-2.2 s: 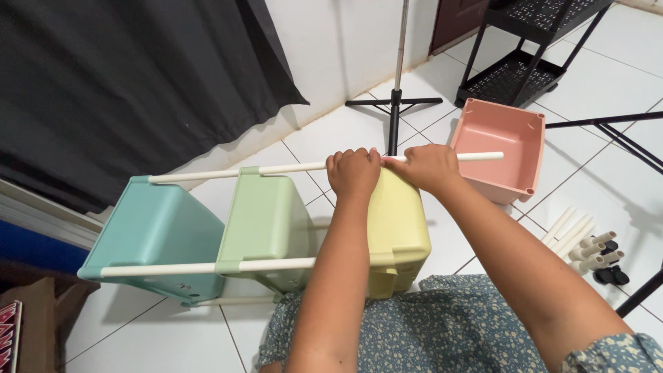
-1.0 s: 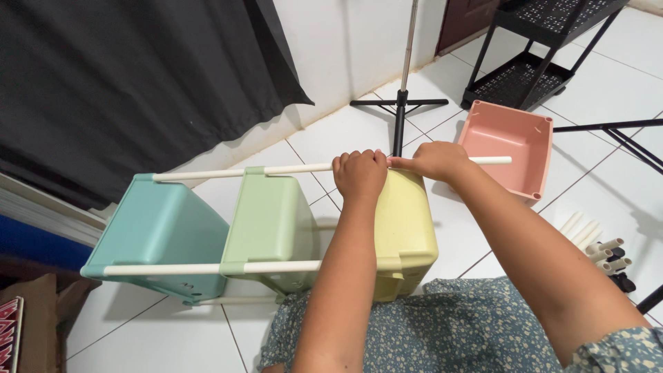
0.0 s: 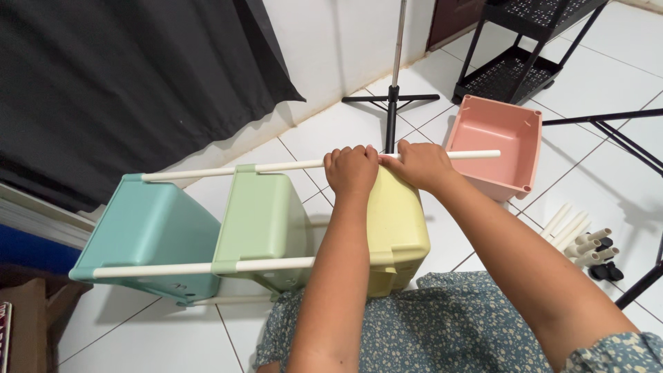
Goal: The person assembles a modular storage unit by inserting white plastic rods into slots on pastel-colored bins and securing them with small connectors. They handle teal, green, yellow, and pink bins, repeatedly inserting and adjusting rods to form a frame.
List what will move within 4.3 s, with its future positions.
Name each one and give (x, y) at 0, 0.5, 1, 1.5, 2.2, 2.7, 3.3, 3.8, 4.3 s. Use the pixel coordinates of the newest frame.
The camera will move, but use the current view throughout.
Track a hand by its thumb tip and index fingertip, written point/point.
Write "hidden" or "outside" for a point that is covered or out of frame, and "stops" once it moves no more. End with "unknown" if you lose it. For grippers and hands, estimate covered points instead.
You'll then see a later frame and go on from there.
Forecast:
right hand: (379, 160)/(409, 160) (378, 160)/(404, 171) (378, 160)/(398, 167) (379, 159)/(396, 165) (378, 160)/(399, 168) stops

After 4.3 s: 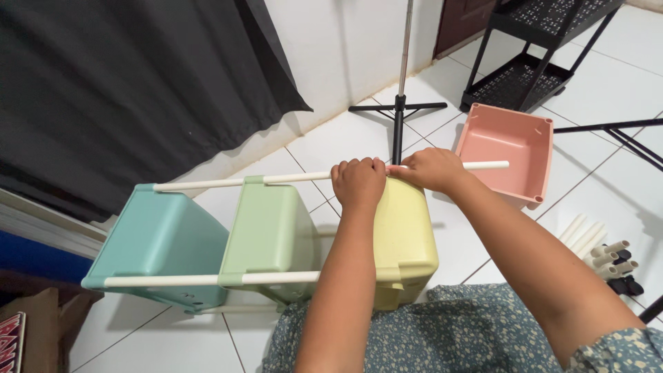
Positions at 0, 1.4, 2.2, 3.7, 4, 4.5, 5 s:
right hand: (386, 172)/(408, 181) (387, 171)/(415, 185) (387, 172)/(419, 185) (388, 173)/(413, 164) (386, 173)/(412, 169) (386, 172)/(407, 176) (386, 173)/(407, 178)

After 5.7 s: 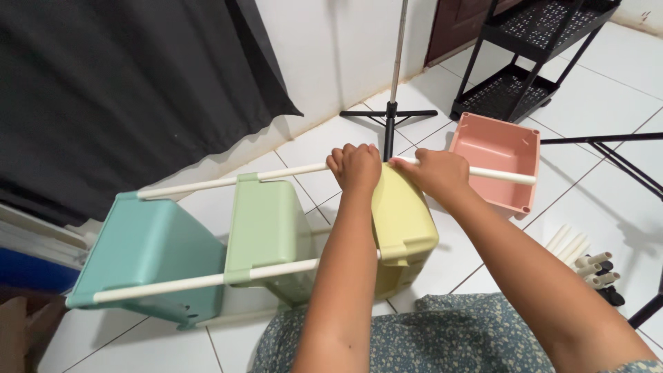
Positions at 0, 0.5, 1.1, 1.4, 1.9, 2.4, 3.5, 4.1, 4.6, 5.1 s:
pastel three-bin storage rack: (269, 236) (277, 212) (281, 205) (284, 213) (284, 213) (284, 213) (284, 213) (285, 213) (301, 216) (307, 214)
white plastic rod: (466, 170) (465, 163) (490, 166) (521, 171) (551, 195) (532, 249) hidden hidden hidden hidden
white plastic rod: (313, 264) (313, 264) (313, 264) (313, 264) (313, 264) (313, 264) (313, 264) (328, 212) (353, 226) (359, 228)
left hand: (372, 147)/(369, 155) (371, 124)/(369, 135) (382, 108)/(383, 102) (487, 142)/(482, 144) (530, 228)/(520, 225) (511, 280)/(506, 264) (493, 246)/(489, 237) (398, 209)/(372, 188) (413, 228)/(402, 223) (418, 229)/(410, 224)
right hand: (391, 163)/(421, 171) (429, 162)/(422, 148) (463, 186)/(455, 176) (491, 199)/(481, 193) (541, 264)/(544, 248) (518, 304)/(543, 282) (498, 253)/(502, 218) (407, 215)/(397, 185) (428, 216)/(426, 212) (423, 220)/(424, 210)

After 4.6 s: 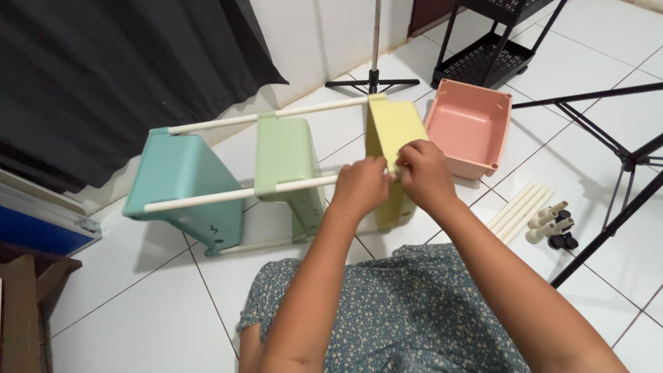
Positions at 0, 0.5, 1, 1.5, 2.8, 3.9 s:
pastel three-bin storage rack: (287, 171) (293, 169) (295, 175) (305, 172) (314, 172) (315, 172)
white plastic rod: (337, 180) (342, 181) (346, 184) (359, 177) (368, 180) (370, 179)
left hand: (391, 178)/(381, 174) (395, 178)/(388, 174) (401, 187)/(384, 171) (311, 155)/(301, 148) (302, 156)/(286, 161) (301, 156)/(285, 162)
right hand: (404, 166)/(403, 162) (398, 168)/(400, 159) (400, 167)/(406, 162) (404, 178)/(422, 160) (314, 196)/(346, 172) (309, 196)/(326, 186)

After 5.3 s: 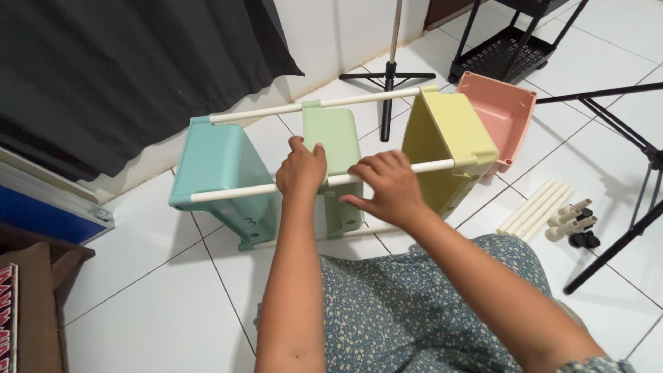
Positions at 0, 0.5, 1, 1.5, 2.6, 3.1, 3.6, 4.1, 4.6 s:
white plastic rod: (392, 172) (386, 169) (384, 174) (385, 173) (380, 173) (380, 173) (380, 172) (380, 171) (374, 172)
left hand: (318, 146)/(298, 141) (314, 139)/(302, 125) (442, 171)/(431, 167) (449, 172)/(439, 162) (460, 174)/(435, 178) (451, 173)/(438, 163) (449, 172)/(437, 171) (447, 173)/(436, 171) (448, 173)/(432, 170)
right hand: (345, 200)/(357, 174) (429, 179)/(433, 155) (440, 176)/(447, 134) (449, 176)/(440, 149) (441, 181)/(440, 146) (448, 171)/(440, 143) (449, 173)/(437, 149) stops

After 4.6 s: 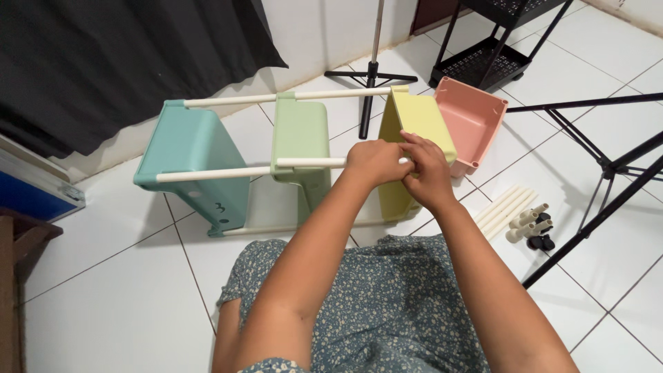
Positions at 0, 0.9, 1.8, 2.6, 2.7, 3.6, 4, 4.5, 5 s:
white plastic rod: (342, 163) (374, 99) (545, 134) (506, 136) (510, 140) (476, 203) hidden hidden hidden
left hand: (409, 167)/(396, 164) (437, 140)/(431, 136) (520, 168)/(519, 167) (484, 182)/(486, 167) (482, 186)/(488, 169) (454, 223)/(452, 221) (464, 225)/(465, 212) (492, 196)/(492, 184) (449, 154)/(434, 168)
right hand: (406, 168)/(400, 145) (426, 153)/(425, 133) (532, 179)/(541, 159) (485, 187)/(499, 171) (485, 188)/(499, 174) (490, 238)/(495, 227) (489, 233)/(492, 221) (497, 198)/(488, 188) (461, 152)/(444, 165)

